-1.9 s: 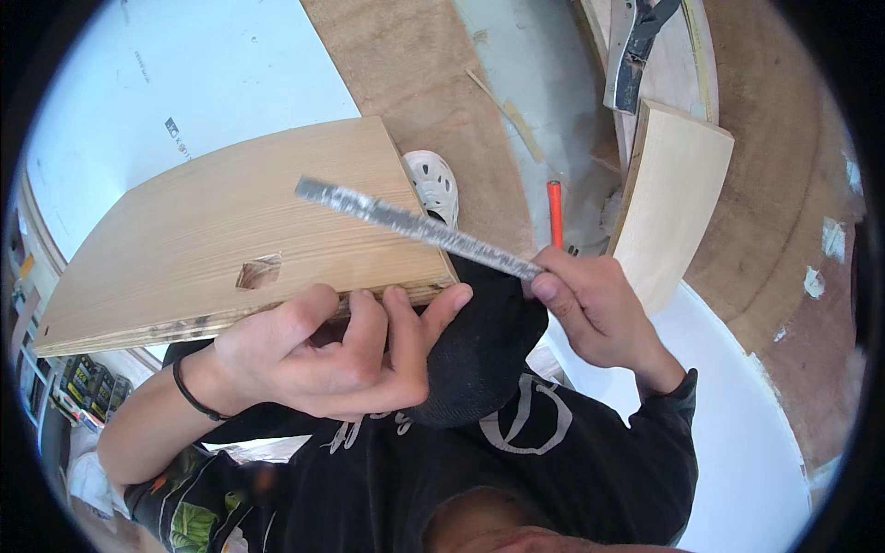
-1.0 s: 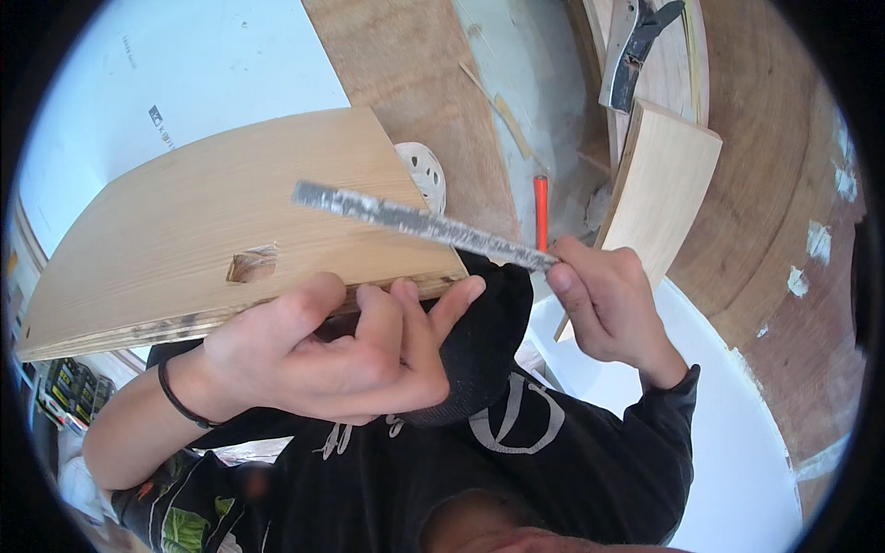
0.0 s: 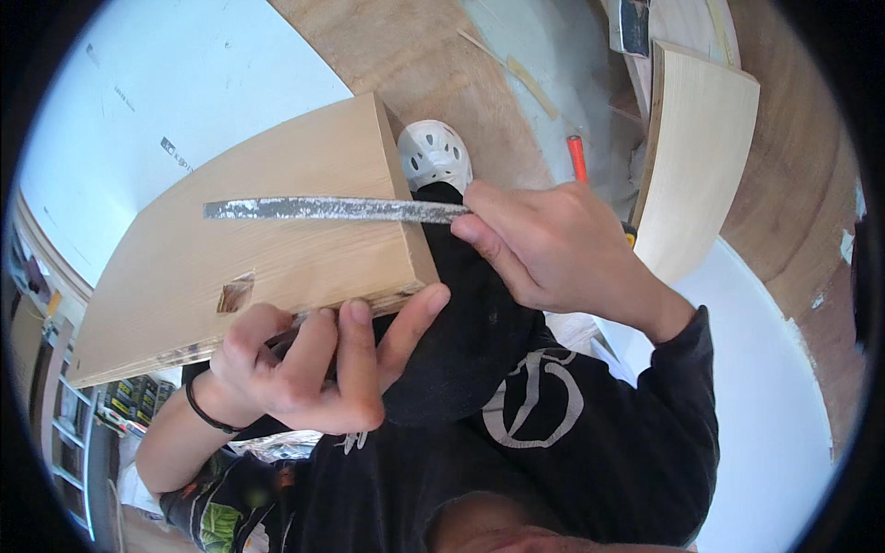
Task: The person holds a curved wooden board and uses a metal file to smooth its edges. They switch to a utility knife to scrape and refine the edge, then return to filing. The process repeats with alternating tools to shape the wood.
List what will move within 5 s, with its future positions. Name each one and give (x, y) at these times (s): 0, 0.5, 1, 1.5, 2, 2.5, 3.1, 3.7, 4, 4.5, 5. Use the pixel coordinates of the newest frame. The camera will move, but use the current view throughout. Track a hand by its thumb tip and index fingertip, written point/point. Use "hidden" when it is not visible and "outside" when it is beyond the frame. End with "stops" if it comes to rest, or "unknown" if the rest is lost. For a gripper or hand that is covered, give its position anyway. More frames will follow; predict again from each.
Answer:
wooden board with square cutout: (263, 242) (270, 216) (351, 164) (279, 189) (238, 166) (221, 164) (240, 210) (232, 226) (226, 228) (227, 244) (226, 248)
metal file with black and yellow handle: (380, 210) (500, 189) (494, 108) (456, 86) stops
silver and black utility knife: hidden hidden (419, 165) (461, 155) (496, 147) (461, 94) (426, 79) (370, 91) (362, 92) (349, 98) (346, 97)
left hand: (393, 302)/(410, 281) (379, 303)/(404, 287) (294, 253)/(360, 182) (300, 199)/(339, 123) (301, 234)/(348, 164) (293, 235)/(336, 157) (359, 263)/(377, 207) (328, 259)/(321, 234) (314, 263)/(310, 230) stops
right hand: (468, 244)/(501, 236) (465, 247)/(486, 237) (500, 136)/(510, 120) (313, 205)/(295, 182) (471, 133)/(475, 118) (466, 119)/(456, 76) (421, 91)/(416, 80) (390, 96)/(377, 81) (387, 97)/(381, 85) (382, 90)/(377, 86) (388, 88)/(382, 82)

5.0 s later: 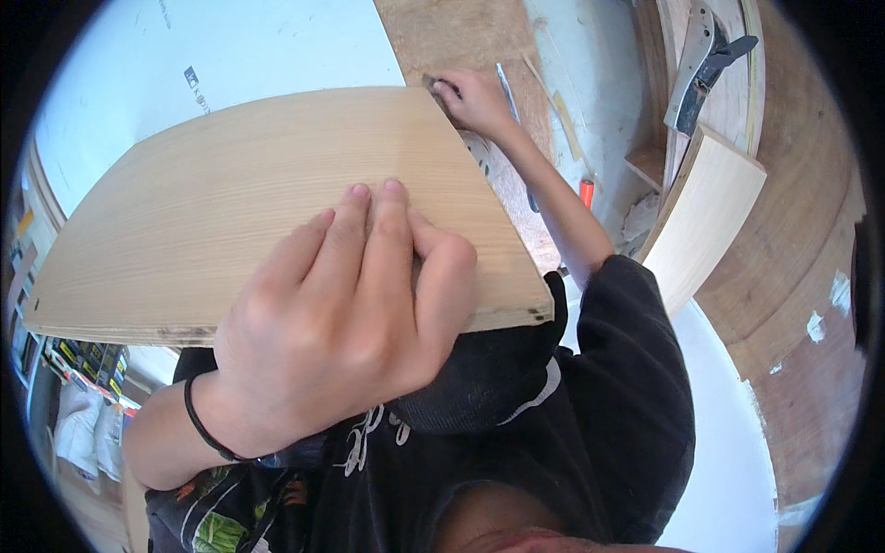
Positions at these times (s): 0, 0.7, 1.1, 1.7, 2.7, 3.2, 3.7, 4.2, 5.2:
wooden board with square cutout: (283, 207) (289, 197) (295, 196) (299, 193) (306, 200) (312, 198) (294, 199) (293, 194) (300, 193)
silver and black utility knife: (442, 88) (448, 100) (467, 121) (514, 184) (451, 85) (431, 87) (446, 98) (477, 126) (553, 286)
left hand: (383, 252)/(395, 221) (383, 239)/(392, 215) (391, 238)/(396, 217) (396, 245)/(393, 219) (386, 246)/(389, 218) (380, 247)/(389, 214) (390, 244)/(396, 215) (392, 241)/(398, 217) (393, 237)/(385, 228)
right hand: (439, 89)/(432, 81) (437, 97)/(433, 88) (451, 114)/(446, 103) (493, 175)/(479, 152) (442, 86)/(439, 78) (429, 89)/(425, 79) (441, 97)/(435, 88) (459, 121)/(452, 108) (550, 271)/(527, 250)

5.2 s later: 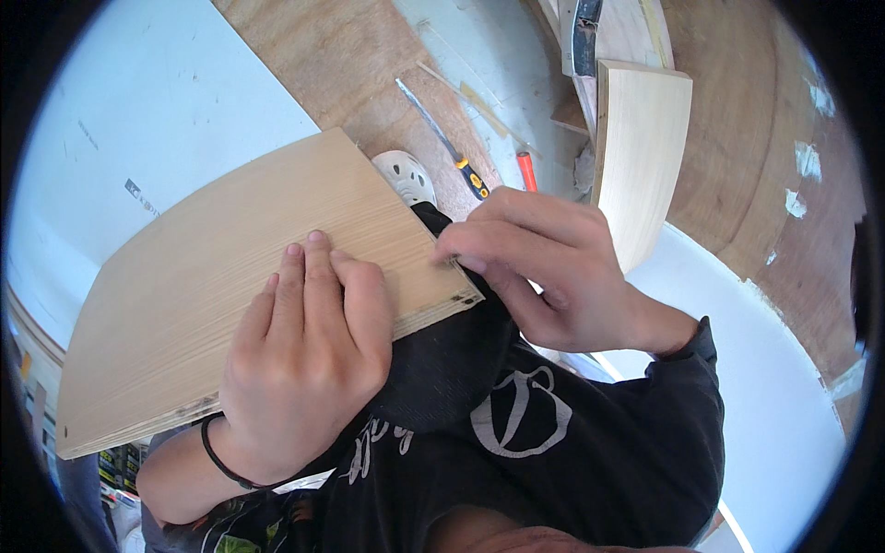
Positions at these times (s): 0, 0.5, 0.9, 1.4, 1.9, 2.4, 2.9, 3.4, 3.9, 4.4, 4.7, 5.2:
wooden board with square cutout: (249, 270) (269, 247) (289, 236) (300, 229) (285, 238) (245, 251) (240, 267) stops
silver and black utility knife: (484, 270) (365, 111) (345, 122) (343, 123) (344, 125) (359, 118) (359, 117) (363, 117) (358, 117) stops
left hand: (334, 278)/(325, 273) (327, 285)/(319, 272) (316, 289)/(309, 270) (313, 292)/(307, 270) (327, 283)/(315, 270) (356, 289)/(337, 289) (361, 288)/(342, 293) (369, 285)/(344, 295) (372, 287)/(348, 294) (376, 287)/(350, 297) (375, 286)/(347, 295) (377, 283)/(345, 291)
right hand: (481, 256)/(445, 248) (354, 113)/(346, 103) (339, 125)/(331, 120) (338, 125)/(331, 120) (339, 125)/(336, 119) (349, 119)/(349, 112) (345, 116)/(344, 108) (350, 121)/(344, 114) (347, 119)/(345, 113) (345, 121)/(345, 114) (346, 123)/(343, 116) (344, 120)/(338, 112)

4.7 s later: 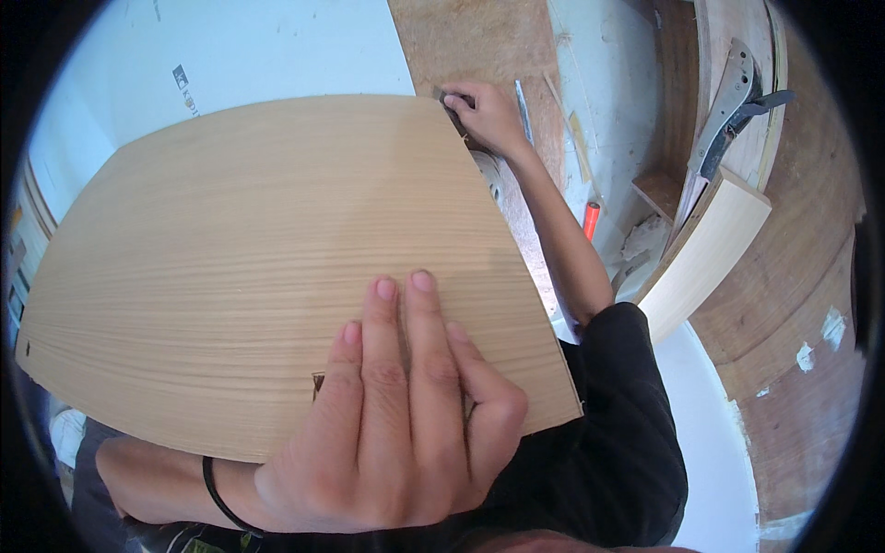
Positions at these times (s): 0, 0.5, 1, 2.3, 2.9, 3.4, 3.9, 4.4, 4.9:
wooden board with square cutout: (293, 260) (293, 260) (288, 267) (299, 282) (299, 278) (302, 279) (304, 288) (295, 306) (314, 290)
silver and black utility knife: (462, 100) (456, 98) (457, 102) (492, 160) (529, 200) (574, 282) (598, 369) (572, 218) (492, 144)
left hand: (466, 348)/(426, 343) (470, 346)/(427, 340) (466, 340)/(433, 338) (429, 341)/(421, 321) (434, 329)/(428, 304) (426, 325)/(424, 302) (416, 322)/(423, 306) (425, 322)/(411, 323) (398, 322)/(417, 297)
right hand: (444, 99)/(442, 90) (443, 94)/(438, 84) (447, 100)/(445, 89) (474, 149)/(467, 133) (499, 185)/(492, 164) (541, 260)/(530, 234) (572, 349)/(563, 326) (548, 205)/(540, 173) (476, 145)/(471, 126)

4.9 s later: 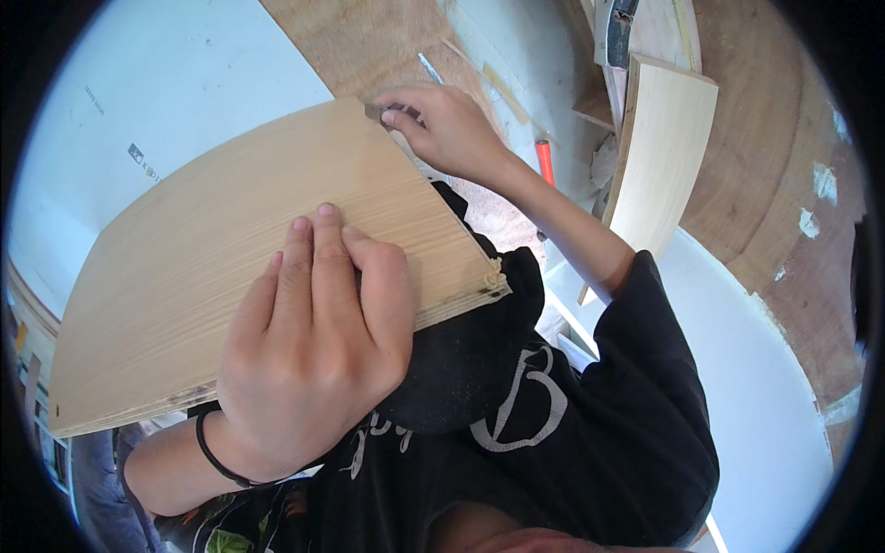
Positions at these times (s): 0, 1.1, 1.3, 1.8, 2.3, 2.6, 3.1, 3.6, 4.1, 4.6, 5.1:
silver and black utility knife: (404, 112) (440, 155) (466, 183) (531, 261) (561, 201) (390, 90) (367, 90) (363, 93) (367, 96) (381, 105) (411, 126)
left hand: (335, 265)/(336, 233) (339, 262)/(340, 234) (338, 263)/(339, 230) (347, 258)/(336, 247) (345, 257)/(335, 254) (337, 260)/(329, 256) (326, 266)/(327, 237) (331, 262)/(331, 234) stops
right hand: (389, 117)/(382, 105) (423, 153)/(406, 139) (442, 177)/(423, 158) (502, 237)/(475, 215) (533, 161)/(513, 132) (377, 92)/(371, 80) (357, 93)/(351, 86) (359, 93)/(351, 88) (364, 97)/(355, 91) (376, 107)/(368, 99) (399, 129)/(388, 117)

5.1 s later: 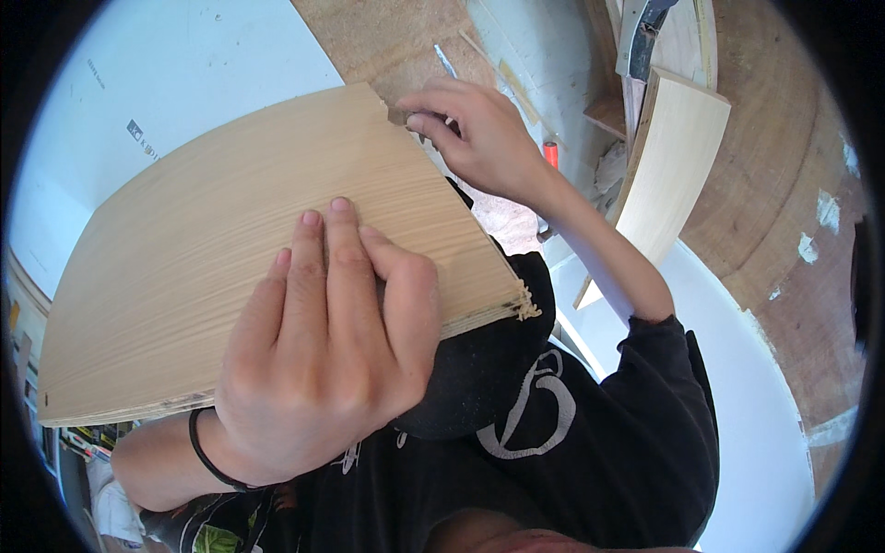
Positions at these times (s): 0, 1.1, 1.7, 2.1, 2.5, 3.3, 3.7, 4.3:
wooden board with square cutout: (263, 242) (258, 239) (239, 209) (246, 210) (256, 222) (256, 222) (256, 222) (264, 238)
metal file with black and yellow handle: (447, 64) (447, 64) (447, 64) (447, 64) (447, 64) (494, 140) (579, 166) (754, 352)
silver and black utility knife: (429, 120) (542, 255) (442, 85) (455, 47) stops
left hand: (356, 261)/(350, 232) (343, 266)/(349, 228) (321, 279)/(343, 247) (452, 370)/(462, 220) (389, 226)/(342, 189) (483, 346)/(497, 320) (449, 353)/(484, 299) (386, 328)/(477, 311)
right hand: (413, 122)/(402, 108) (516, 241)/(492, 226) (439, 84)/(436, 71) (410, 43)/(409, 30) (466, 140)/(464, 128) (483, 172)/(485, 156) (525, 217)/(505, 211) (536, 280)/(537, 275)

